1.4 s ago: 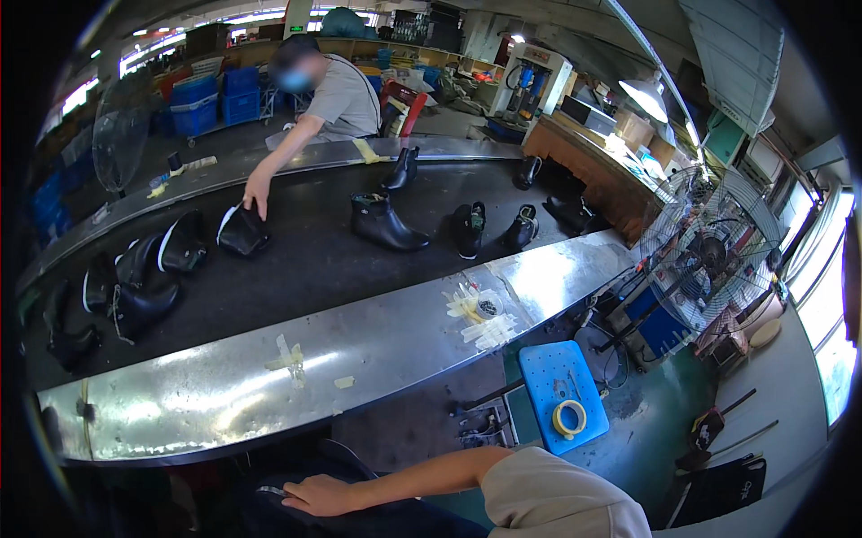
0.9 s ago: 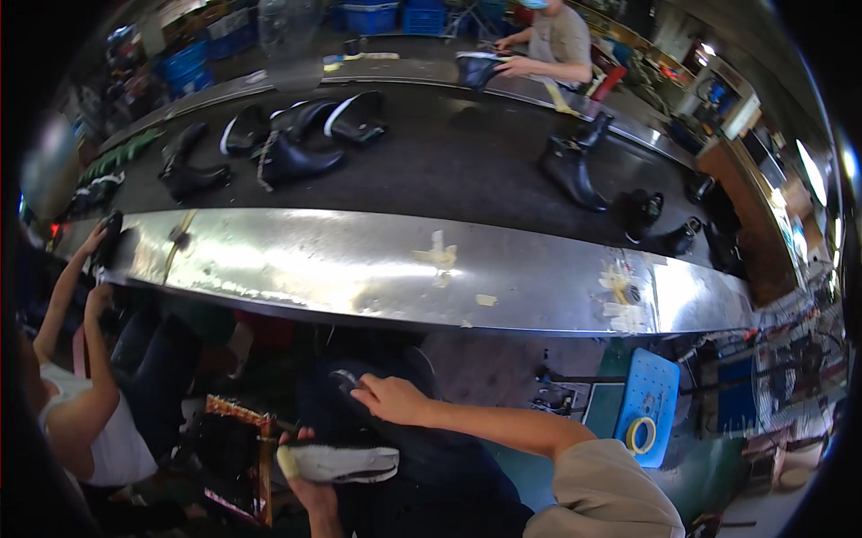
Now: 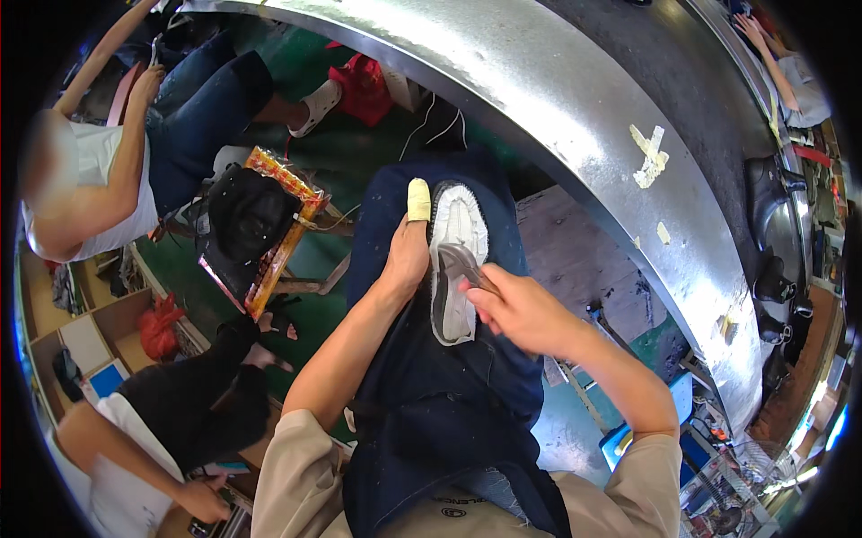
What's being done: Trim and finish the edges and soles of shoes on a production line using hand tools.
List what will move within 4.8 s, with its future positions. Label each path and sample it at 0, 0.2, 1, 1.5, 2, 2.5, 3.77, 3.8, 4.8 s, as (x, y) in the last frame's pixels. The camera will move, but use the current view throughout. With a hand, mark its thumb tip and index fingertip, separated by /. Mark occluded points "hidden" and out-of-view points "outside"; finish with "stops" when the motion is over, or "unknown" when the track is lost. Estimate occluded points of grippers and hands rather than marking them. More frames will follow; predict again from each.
black ankle boot with white underside: (457, 262) (458, 260) (450, 256) (435, 255) (433, 260) (420, 265) (458, 250) (458, 251) (451, 262)
metal lasting pliers: (466, 268) (474, 269) (460, 273) (458, 265) (449, 292) (445, 299) (456, 273) (456, 279) (466, 253)
left hand: (413, 189)/(448, 206) (414, 220)/(443, 228) (426, 253)/(434, 224) (432, 253)/(418, 230) (432, 259)/(419, 238) (418, 270)/(390, 234) (455, 290)/(415, 219) (458, 295)/(418, 219) (428, 242)/(433, 215)
right hand: (471, 297)/(465, 289) (478, 292)/(485, 283) (465, 290)/(484, 281) (452, 281)/(457, 294) (460, 311)/(484, 298) (447, 304)/(462, 325) (473, 294)/(487, 281) (472, 295)/(480, 282) (476, 271)/(487, 280)

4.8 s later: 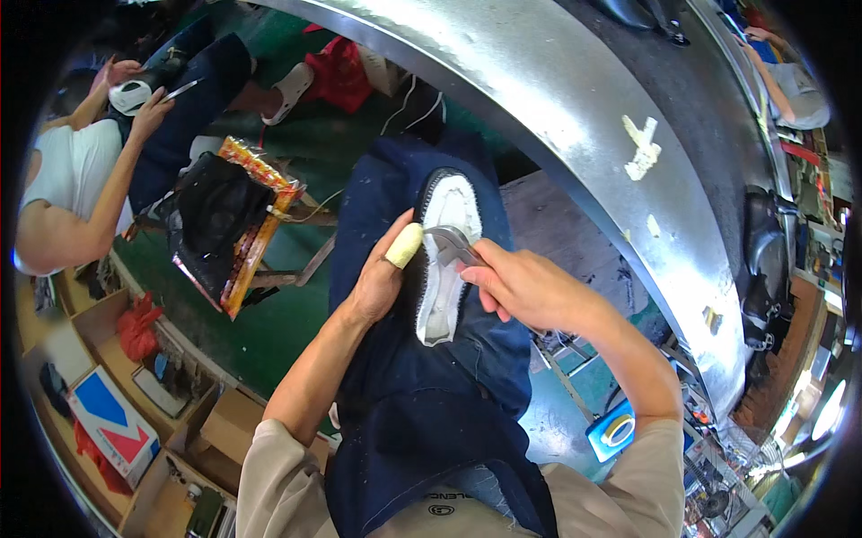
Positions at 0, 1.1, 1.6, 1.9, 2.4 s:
black ankle boot with white underside: (442, 257) (461, 255) (413, 255) (428, 252) (419, 238)
metal lasting pliers: (459, 250) (478, 221) (537, 229) (514, 228) (613, 127)
left hand: (419, 236)/(424, 207) (471, 247)/(439, 198) (358, 216)/(415, 211) (386, 236)/(439, 246) (378, 207)/(429, 223)
right hand: (471, 270)/(480, 278) (476, 245)/(496, 234) (529, 233)/(515, 242) (515, 238)/(504, 246) (611, 180)/(615, 159)

